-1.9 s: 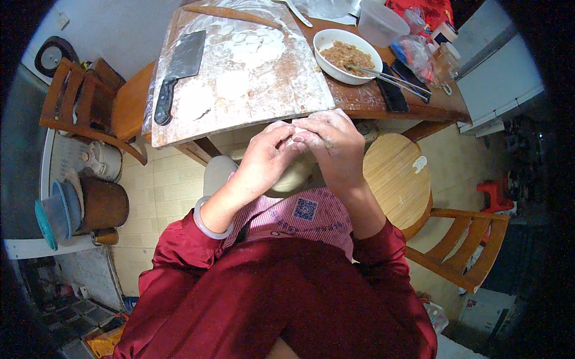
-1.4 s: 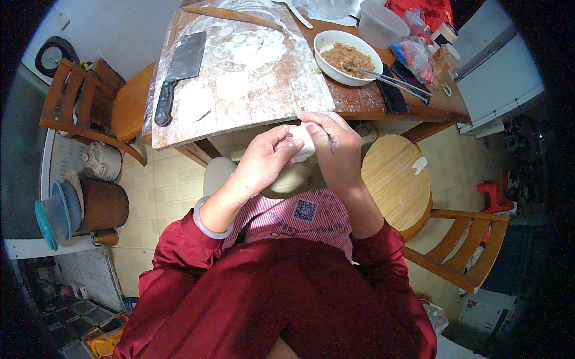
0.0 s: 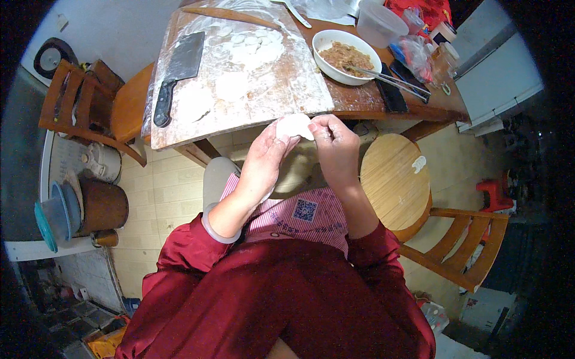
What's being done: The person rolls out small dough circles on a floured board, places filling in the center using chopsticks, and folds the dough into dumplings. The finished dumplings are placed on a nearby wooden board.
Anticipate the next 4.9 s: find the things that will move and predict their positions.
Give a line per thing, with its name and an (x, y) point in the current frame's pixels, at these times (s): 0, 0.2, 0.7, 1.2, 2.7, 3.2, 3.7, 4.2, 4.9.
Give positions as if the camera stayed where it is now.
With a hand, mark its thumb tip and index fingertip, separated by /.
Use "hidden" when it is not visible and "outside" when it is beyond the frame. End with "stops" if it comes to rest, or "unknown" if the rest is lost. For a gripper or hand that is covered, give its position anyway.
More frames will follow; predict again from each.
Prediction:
folded white dumpling: (294, 127) (293, 126) (292, 124) (294, 127) (259, 64) (255, 64) (370, 125) (408, 175) (411, 171)
left hand: (283, 131)/(293, 120) (283, 132)/(292, 117) (282, 132)/(288, 113) (285, 136)/(283, 115) (223, 136)/(215, 108) (225, 134)/(217, 111) (259, 162)/(256, 137) (310, 172)/(313, 151) (319, 169)/(323, 150)
right hand: (315, 125)/(314, 127) (313, 128)/(311, 132) (309, 132)/(306, 140) (300, 135)/(309, 105) (261, 70)/(259, 58) (252, 71)/(258, 59) (364, 130)/(371, 120) (406, 177)/(410, 177) (408, 170)/(414, 171)

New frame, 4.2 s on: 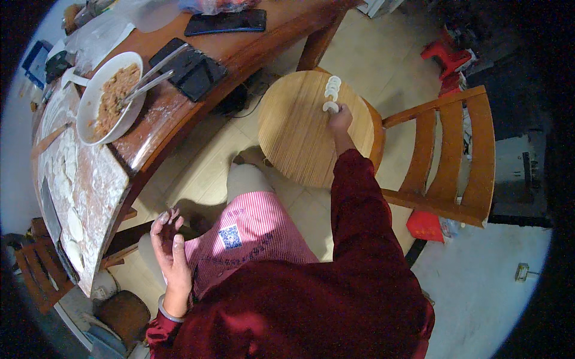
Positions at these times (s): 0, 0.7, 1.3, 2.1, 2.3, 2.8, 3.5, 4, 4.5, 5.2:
round dumpling wrapper: (75, 224) (75, 224) (75, 224) (75, 219) (67, 215) (98, 233) (93, 170) (96, 152) (98, 149) (90, 141)
pair of metal chopsticks: (151, 77) (151, 77) (151, 77) (151, 77) (151, 77) (151, 77) (133, 75) (121, 45) (102, 77) (97, 149)
left hand: (177, 237)/(164, 216) (183, 227)/(171, 207) (164, 245)/(149, 228) (120, 269)/(106, 260) (91, 273)/(91, 247) (92, 230)/(91, 209) (87, 166)/(91, 155) (89, 153)/(92, 140) (89, 151)/(92, 138) (83, 146)/(85, 133)
right hand: (330, 109)/(335, 106) (327, 102)/(335, 98) (210, 148)/(209, 147) (69, 204)/(67, 197) (61, 201)/(61, 192) (87, 224)/(89, 220) (117, 59)/(131, 81) (112, 36)/(122, 50) (91, 72)/(107, 84) (80, 139)/(87, 141)

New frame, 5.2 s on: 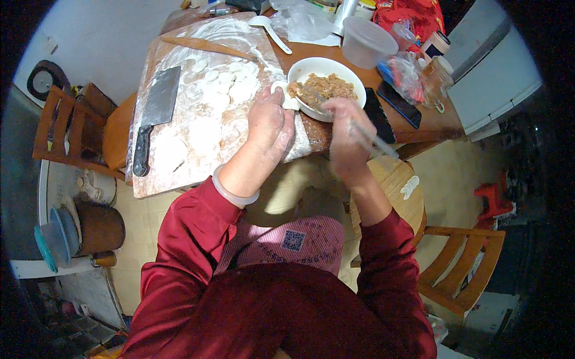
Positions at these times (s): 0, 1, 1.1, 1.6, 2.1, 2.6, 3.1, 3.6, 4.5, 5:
round dumpling wrapper: (286, 95) (285, 101) (285, 100) (283, 102) (277, 117) (269, 128) (265, 142) (265, 157) (287, 182) (283, 175)
pair of metal chopsticks: (361, 130) (353, 126) (352, 130) (307, 161) (342, 159) (325, 180) (326, 159) (352, 154) (350, 151) (336, 187)
left hand: (276, 92)/(277, 84) (267, 91)/(282, 87) (269, 90)/(284, 87) (267, 93)/(280, 90) (256, 105)/(277, 98) (247, 113)/(269, 105) (244, 125)/(265, 119) (242, 143)/(263, 138) (272, 168)/(290, 164) (268, 164)/(287, 161)
right hand: (339, 105)/(329, 107) (349, 108)/(333, 111) (350, 112)/(334, 114) (296, 156)/(303, 152) (344, 144)/(327, 137) (343, 170)/(323, 159) (363, 142)/(340, 147) (376, 138)/(350, 137) (374, 138)/(351, 140) (366, 168)/(343, 175)

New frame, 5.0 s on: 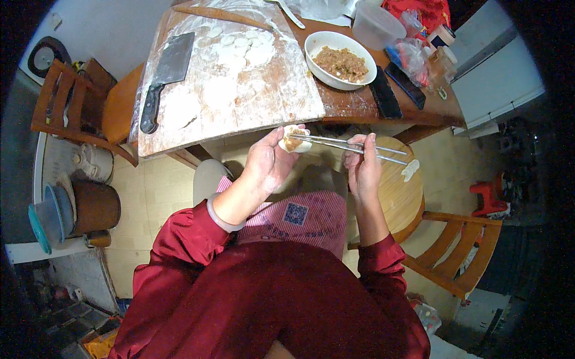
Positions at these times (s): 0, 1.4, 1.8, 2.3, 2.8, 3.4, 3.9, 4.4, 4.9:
round dumpling wrapper: (295, 139) (280, 143) (277, 138) (272, 129) (275, 135) (271, 147) (272, 137) stops
pair of metal chopsticks: (350, 147) (343, 157) (388, 120) (383, 85) stops
left hand: (280, 127)/(299, 125) (259, 129)/(282, 125) (255, 123)/(278, 119) (245, 114)/(268, 108) (273, 139)/(286, 122) (282, 155)/(274, 119) (268, 144)/(266, 123) (267, 138)/(268, 122) (271, 143)/(269, 123)
right hand: (376, 136)/(354, 142) (376, 142)/(350, 148) (419, 117)/(392, 113) (365, 85)/(368, 90) (294, 145)/(296, 136) (283, 141)/(282, 135) (298, 132)/(294, 129) (291, 148)/(295, 138) (296, 141)/(299, 132)

